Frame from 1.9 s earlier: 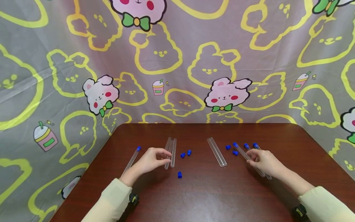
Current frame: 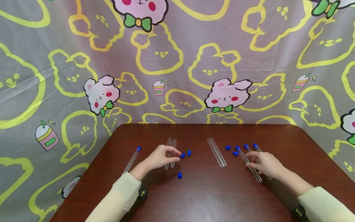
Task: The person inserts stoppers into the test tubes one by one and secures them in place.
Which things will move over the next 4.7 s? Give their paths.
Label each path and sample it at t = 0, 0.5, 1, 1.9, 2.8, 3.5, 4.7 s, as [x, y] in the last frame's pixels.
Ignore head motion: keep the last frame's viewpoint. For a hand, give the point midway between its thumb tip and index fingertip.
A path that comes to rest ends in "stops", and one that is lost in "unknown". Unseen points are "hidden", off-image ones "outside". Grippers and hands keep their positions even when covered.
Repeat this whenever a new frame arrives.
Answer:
blue stopper: [235, 154] [235, 154] [235, 154] [235, 154] [233, 155] [233, 154] [244, 159]
left hand: [180, 158] [176, 160] [171, 164] [161, 166] [157, 165] [160, 158] [167, 148]
right hand: [246, 162] [243, 157] [238, 154] [234, 155] [231, 158] [232, 156] [243, 161]

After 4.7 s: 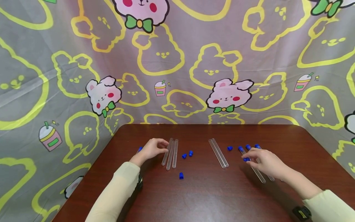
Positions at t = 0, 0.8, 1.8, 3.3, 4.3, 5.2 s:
clear test tube: [167, 152] [165, 151] [163, 149] [184, 155] [193, 157] [195, 157]
blue stopper: [246, 159] [249, 160] [249, 155] [225, 144] [213, 150] [212, 149]
left hand: [168, 148] [168, 149] [165, 149] [187, 157] [194, 159] [198, 159]
right hand: [245, 161] [248, 162] [248, 157] [226, 147] [213, 153] [212, 152]

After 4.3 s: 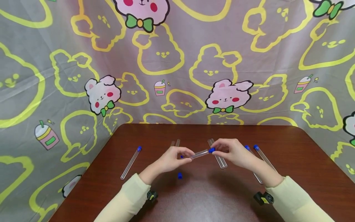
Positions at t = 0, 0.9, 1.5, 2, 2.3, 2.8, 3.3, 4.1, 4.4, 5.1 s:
clear test tube: [192, 157] [195, 157] [195, 156] [192, 162] [188, 162] [179, 161] [169, 162] [154, 165] [152, 165] [149, 165]
blue stopper: [212, 150] [211, 149] [211, 149] [209, 155] [206, 157] [196, 155] [185, 153] [167, 149] [163, 148] [158, 149]
left hand: [193, 159] [197, 158] [197, 158] [194, 162] [189, 163] [181, 163] [171, 161] [158, 162] [156, 162] [152, 161]
right hand: [212, 153] [211, 152] [210, 152] [208, 158] [210, 158] [217, 158] [222, 159] [228, 159] [231, 159] [235, 161]

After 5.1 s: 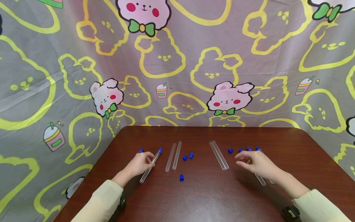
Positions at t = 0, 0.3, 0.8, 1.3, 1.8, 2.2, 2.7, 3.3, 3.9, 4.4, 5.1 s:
left hand: [154, 162] [153, 162] [152, 162] [152, 161] [153, 158] [158, 155] [161, 156] [165, 156] [166, 155] stops
right hand: [237, 162] [239, 162] [243, 164] [246, 164] [242, 161] [236, 155] [232, 152] [229, 152] [229, 154] [231, 152] [234, 155]

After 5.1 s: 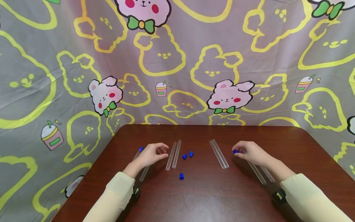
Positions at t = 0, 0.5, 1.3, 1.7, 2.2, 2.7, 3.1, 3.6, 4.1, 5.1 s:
clear test tube: [171, 156] [171, 156] [171, 156] [168, 155] [167, 154] [167, 150] [170, 149] [177, 152] [184, 155] [190, 157]
blue stopper: [235, 152] [239, 154] [244, 160] [245, 161] [246, 160] [243, 156] [237, 153] [223, 150] [217, 147] [206, 150]
left hand: [168, 153] [170, 151] [174, 151] [171, 152] [171, 152] [171, 149] [173, 148] [181, 152] [187, 155] [192, 158]
right hand: [234, 154] [239, 156] [243, 162] [244, 163] [245, 162] [241, 158] [235, 156] [223, 153] [217, 149] [206, 153]

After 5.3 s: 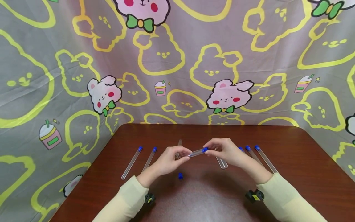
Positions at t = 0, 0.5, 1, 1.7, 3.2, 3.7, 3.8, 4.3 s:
clear test tube: [189, 156] [190, 161] [191, 161] [187, 164] [162, 162] stops
blue stopper: [205, 149] [206, 155] [206, 153] [205, 159] [173, 146] [170, 146] [169, 146] [167, 149]
left hand: [191, 157] [192, 162] [193, 162] [190, 165] [167, 157] stops
right hand: [205, 152] [206, 157] [205, 156] [205, 160] [223, 162] [229, 162] [230, 162] [235, 158]

